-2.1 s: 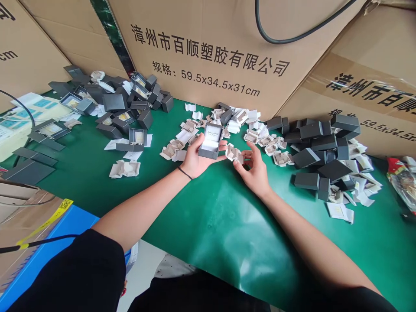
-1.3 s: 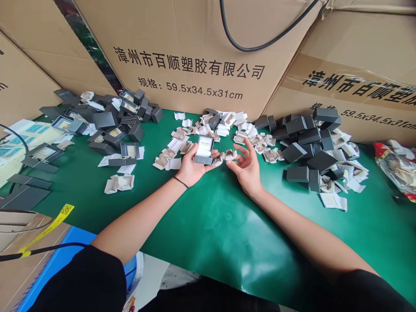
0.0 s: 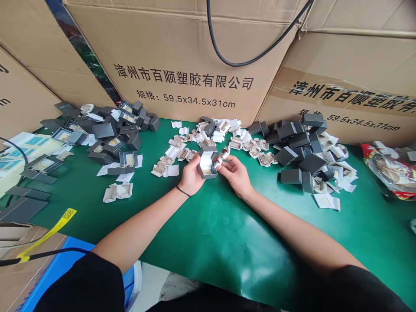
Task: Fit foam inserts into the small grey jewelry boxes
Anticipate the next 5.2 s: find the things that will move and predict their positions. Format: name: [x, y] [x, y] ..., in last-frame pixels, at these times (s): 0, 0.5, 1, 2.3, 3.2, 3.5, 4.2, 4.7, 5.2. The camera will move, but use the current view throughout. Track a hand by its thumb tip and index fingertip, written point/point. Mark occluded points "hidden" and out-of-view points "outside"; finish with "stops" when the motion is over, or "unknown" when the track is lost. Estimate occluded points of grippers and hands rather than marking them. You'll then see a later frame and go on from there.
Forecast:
small grey hinged jewelry box: [208, 163] [206, 156] [212, 160] [214, 160] [216, 166] [216, 168] [216, 164] stops
white folded box insert: [222, 158] [226, 155] [224, 158] [220, 166] [222, 169] [219, 171] hidden hidden hidden
left hand: [200, 155]/[209, 150] [201, 152]/[204, 145] [215, 167]/[213, 152] [215, 167]/[212, 152] [215, 168]/[215, 155] stops
right hand: [218, 167]/[221, 159] [223, 164]/[226, 158] [219, 169]/[219, 162] [222, 172]/[218, 167] [220, 168]/[220, 165] [219, 171]/[215, 170] [218, 174]/[215, 174] [219, 176]/[217, 178] [212, 183]/[211, 172]

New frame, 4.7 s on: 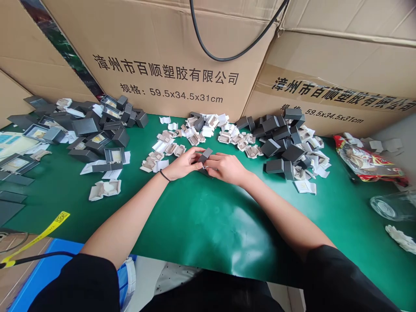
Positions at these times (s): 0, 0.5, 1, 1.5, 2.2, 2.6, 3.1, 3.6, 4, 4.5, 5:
right hand: [208, 169]/[207, 171] [202, 176]/[200, 166] [207, 168]/[205, 167] [206, 170]/[205, 170] [207, 169]/[206, 166] [207, 169]/[207, 170] [208, 169]/[208, 172] [206, 172]/[205, 175] [211, 164]/[208, 160] [204, 171]/[206, 161] [203, 173]/[205, 163]

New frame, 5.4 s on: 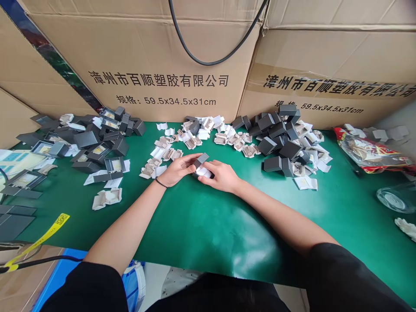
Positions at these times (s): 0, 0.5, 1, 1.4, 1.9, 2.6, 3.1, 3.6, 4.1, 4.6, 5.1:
right hand: [199, 179]/[203, 174] [198, 176]/[202, 170] [197, 178]/[201, 163] [196, 184]/[202, 168] [198, 185]/[202, 171] [199, 184]/[199, 171] [201, 189]/[197, 169] [199, 187]/[198, 175] [200, 183]/[200, 176] stops

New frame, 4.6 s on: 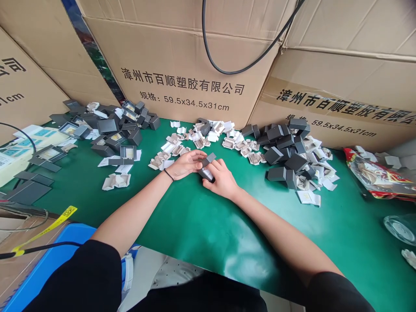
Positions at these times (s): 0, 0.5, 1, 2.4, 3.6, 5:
white folded box insert: [208, 173] [208, 174] [209, 174] [215, 168] hidden hidden
left hand: [203, 165]/[206, 156] [203, 167]/[207, 155] [204, 168]/[201, 158] [213, 171]/[211, 152] [208, 168]/[209, 153] [209, 173]/[206, 156]
right hand: [206, 179]/[202, 172] [205, 180]/[203, 173] [206, 180]/[203, 173] [216, 161]/[213, 163] [213, 164]/[207, 162] [213, 168]/[214, 149]

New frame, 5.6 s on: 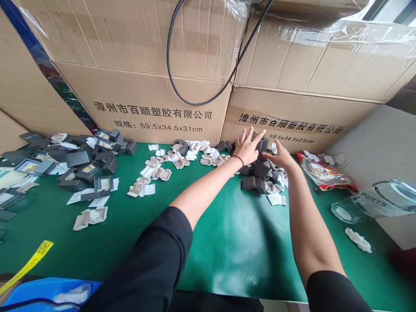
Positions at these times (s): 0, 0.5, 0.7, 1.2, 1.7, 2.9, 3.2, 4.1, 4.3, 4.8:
small grey hinged jewelry box: [267, 146] [258, 142] stops
small grey hinged jewelry box: [183, 148] [183, 148] [182, 148] [181, 148] [206, 173] [181, 170] [185, 180] [186, 178] [184, 174] [178, 168]
white folded box insert: hidden hidden hidden hidden hidden hidden [185, 155] [202, 180] [203, 176] [202, 173]
left hand: [255, 150]/[264, 133] [182, 161]/[184, 155] [186, 152]/[183, 149] [172, 144]/[175, 154] [198, 191]/[204, 186] [176, 166]/[181, 166] [184, 173]/[190, 173] [183, 171]/[193, 168] [181, 169]/[192, 167] [178, 165]/[188, 163]
right hand: [263, 154]/[274, 140] [208, 167]/[211, 178] [207, 168]/[210, 179] [208, 169]/[206, 176] [202, 176]/[200, 174] [181, 158]/[181, 160] [188, 153]/[191, 159] [207, 175]/[208, 180] [210, 173]/[212, 177] [211, 171]/[215, 175]

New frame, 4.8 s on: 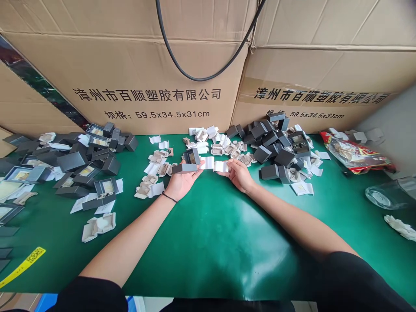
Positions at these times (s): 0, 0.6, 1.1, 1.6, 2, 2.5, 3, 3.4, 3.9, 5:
small grey hinged jewelry box: [188, 162] [200, 171] [204, 175] [207, 174] [206, 173] [204, 170] [206, 172] [207, 172] [205, 172] [210, 175]
white folded box insert: [216, 165] [220, 164] [207, 160] [204, 169] [205, 172] [203, 170] [204, 172] [205, 172] [204, 172] [208, 176]
left hand: [187, 158]/[198, 155] [192, 165]/[194, 165] [200, 167]/[200, 167] [204, 171]/[203, 168] [203, 170]/[202, 167] [199, 167]/[200, 165] [199, 168]/[201, 165] [197, 167]/[201, 164] [197, 166]/[202, 166] [203, 169]/[205, 169]
right hand: [227, 162]/[230, 166] [223, 164]/[224, 168] [213, 169]/[214, 173] [207, 180]/[209, 183] [210, 181]/[207, 182] [220, 178]/[204, 176] [218, 176]/[206, 170] [218, 175]/[206, 168] [216, 178]/[205, 167] [209, 179]/[209, 172]

